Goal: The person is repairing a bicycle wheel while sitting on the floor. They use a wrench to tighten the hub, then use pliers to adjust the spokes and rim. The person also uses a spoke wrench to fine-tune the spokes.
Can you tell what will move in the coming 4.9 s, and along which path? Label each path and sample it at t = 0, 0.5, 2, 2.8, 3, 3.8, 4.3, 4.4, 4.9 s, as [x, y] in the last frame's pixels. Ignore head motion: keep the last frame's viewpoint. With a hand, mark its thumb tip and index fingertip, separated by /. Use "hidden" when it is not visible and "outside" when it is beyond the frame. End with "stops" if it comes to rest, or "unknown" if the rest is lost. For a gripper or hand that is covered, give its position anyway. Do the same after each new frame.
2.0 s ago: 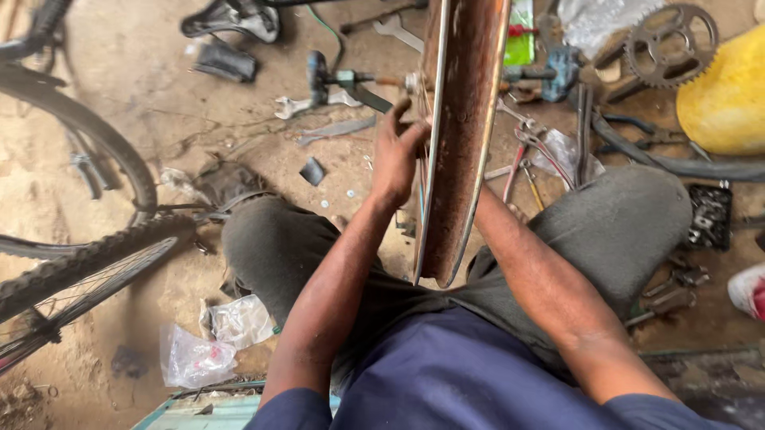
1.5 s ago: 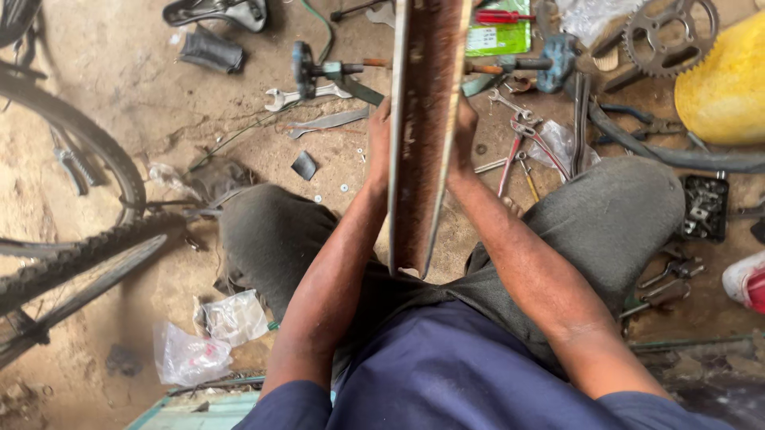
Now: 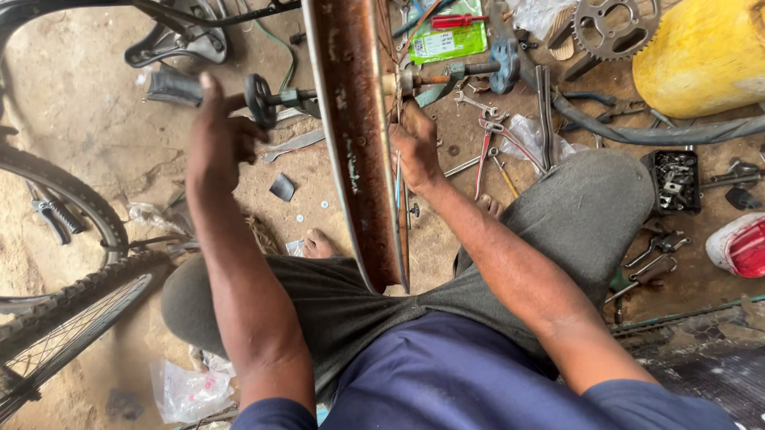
rusty bicycle wheel: [359, 125] [377, 132] [384, 131] [381, 139] [359, 137] [375, 124] stops
black truing stand knob: [259, 102] [256, 106] [255, 103] [263, 99] [259, 87] [255, 81] [253, 94] [256, 90] [259, 95]
blue truing stand knob: [503, 66] [503, 66] [503, 66] [502, 75] [498, 71] [507, 69] [502, 76] [494, 71] [492, 82]
left hand: [203, 80]/[247, 92] [199, 73]/[230, 89] [208, 64]/[225, 60] [250, 60]/[260, 73] [239, 53]/[250, 57] [258, 56]/[262, 60] [245, 59]/[249, 60] [253, 56]/[260, 63] [253, 65]/[251, 66]
right hand: [387, 129]/[393, 125] [387, 119]/[380, 117] [383, 120]/[379, 119] [465, 84]/[480, 67] [467, 47]/[482, 66] [477, 73]/[482, 52] [475, 73]/[481, 61] [470, 77]/[476, 68] [468, 84]/[472, 65]

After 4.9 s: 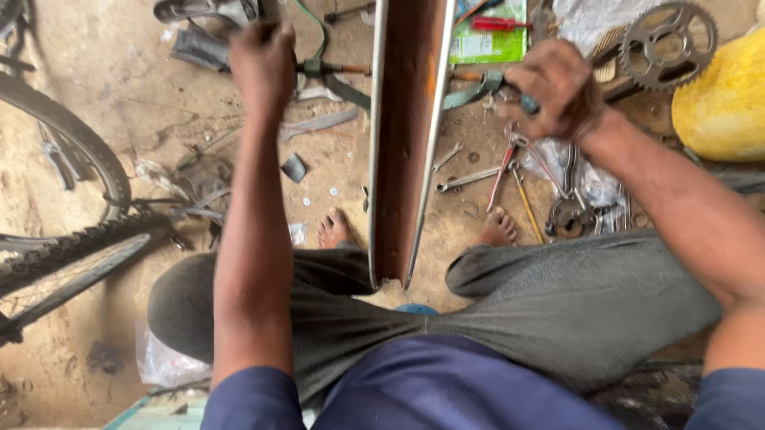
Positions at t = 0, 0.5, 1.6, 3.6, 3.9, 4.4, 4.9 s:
rusty bicycle wheel: [409, 125] [409, 125] [399, 154] [405, 166] stops
left hand: [283, 32]/[280, 33] [285, 42]/[273, 20] [357, 178]/[362, 177] unknown
right hand: [507, 89]/[514, 69] [529, 29]/[530, 28] [451, 82]/[449, 68] [455, 79]/[461, 85] [452, 75]/[452, 69] [457, 77]/[459, 83] [471, 74]/[472, 87]

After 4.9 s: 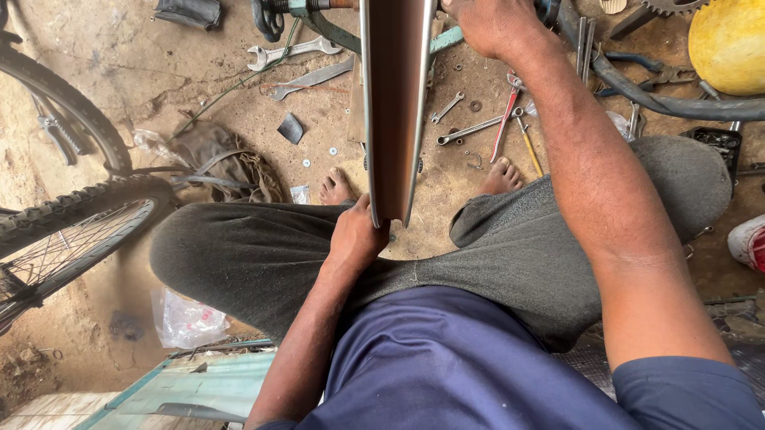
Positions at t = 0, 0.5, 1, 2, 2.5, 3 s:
rusty bicycle wheel: [396, 96] [400, 98] [390, 95] [368, 100] [327, 83] [325, 62]
left hand: [384, 215]/[384, 205] [383, 217]/[382, 201] [390, 222]/[388, 211] [379, 111]/[386, 110] [384, 116]/[384, 106] [381, 111]/[400, 122]
right hand: [469, 4]/[470, 21] [474, 12]/[466, 13] [469, 5]/[470, 27] [489, 23]/[485, 39] unknown

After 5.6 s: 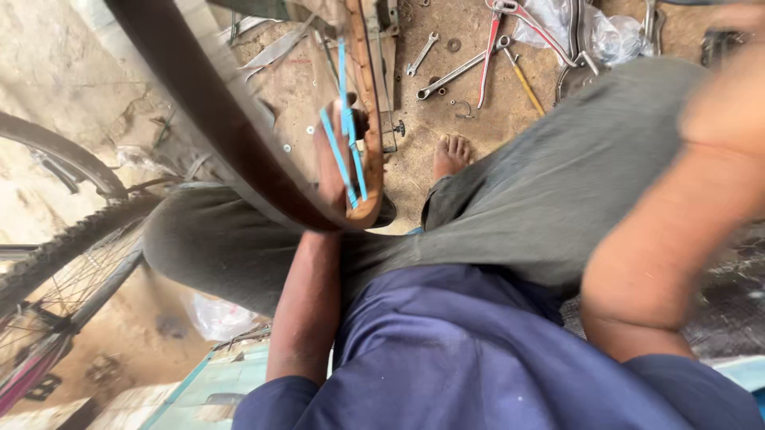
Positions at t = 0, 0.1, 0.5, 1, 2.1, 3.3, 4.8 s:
rusty bicycle wheel: [257, 96] [296, 106] [342, 103] [332, 105] [331, 105] [343, 59] outside
left hand: [348, 119]/[352, 106] [354, 132]/[355, 115] [351, 135]/[362, 123] [371, 138]/[376, 122] [395, 152]/[385, 147] [329, 196]/[326, 164] [284, 16]/outside

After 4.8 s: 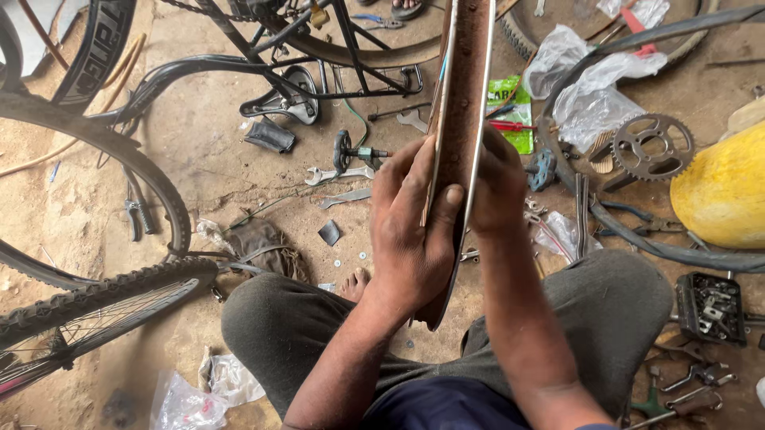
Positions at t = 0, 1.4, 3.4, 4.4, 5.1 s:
rusty bicycle wheel: [460, 149] [457, 153] [459, 144] [457, 166] [458, 172]
long red and white packet: [633, 14] [633, 14] [604, 16] [534, 179] [513, 223]
left hand: [452, 192]/[434, 141] [456, 187]/[431, 125] [457, 211]/[454, 174] [451, 190]/[455, 144] [459, 176]/[441, 143]
right hand: [465, 157]/[453, 135] [460, 167]/[457, 148] [597, 9]/outside [514, 197]/[519, 184] [478, 157]/[455, 150]

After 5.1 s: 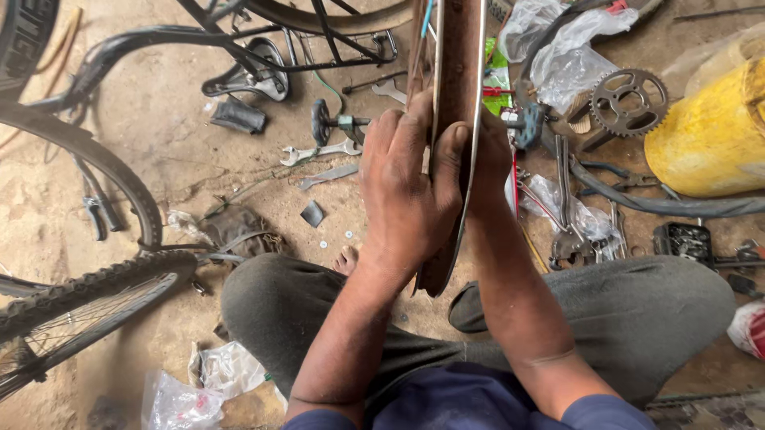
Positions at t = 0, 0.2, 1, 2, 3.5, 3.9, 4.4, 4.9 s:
rusty bicycle wheel: [452, 131] [456, 131] [453, 131] [449, 114] [457, 132] [461, 124] stops
left hand: [458, 132]/[435, 98] [460, 132]/[428, 98] [443, 143]/[428, 98] [440, 142]/[432, 93] [448, 145]/[439, 100] [446, 148]/[435, 107] stops
right hand: [469, 116]/[445, 111] [444, 136]/[434, 122] [458, 148]/[455, 129] [468, 122]/[448, 110] [473, 162]/[447, 138] [433, 142]/[429, 120] [486, 145]/[461, 131] [428, 133]/[448, 117]

